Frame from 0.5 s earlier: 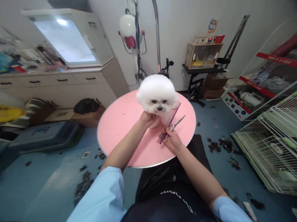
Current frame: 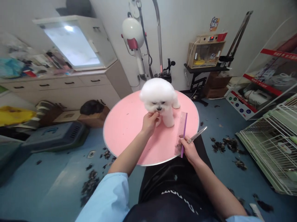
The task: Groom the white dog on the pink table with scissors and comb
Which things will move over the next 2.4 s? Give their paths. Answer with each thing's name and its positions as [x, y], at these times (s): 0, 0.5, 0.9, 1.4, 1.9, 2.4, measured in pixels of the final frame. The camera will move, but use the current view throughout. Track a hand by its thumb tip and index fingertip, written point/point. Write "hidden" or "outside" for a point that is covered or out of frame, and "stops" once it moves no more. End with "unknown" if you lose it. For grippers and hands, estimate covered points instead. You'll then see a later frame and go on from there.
fluffy white dog: [160, 100] [154, 98] [152, 96] [164, 95] [165, 98] [163, 99]
purple comb and steel scissors: [185, 135] [173, 112] [173, 128] [159, 120] [154, 116] [151, 120]
left hand: [158, 113]/[157, 114] [144, 98]/[142, 102] [142, 104]/[139, 108] [163, 96]/[158, 103] [163, 101]/[162, 106] [161, 102]/[160, 107]
right hand: [179, 137]/[179, 137] [179, 112]/[176, 114] [176, 134]/[175, 136] [146, 120]/[150, 122] [139, 118]/[142, 120] [134, 121]/[137, 124]

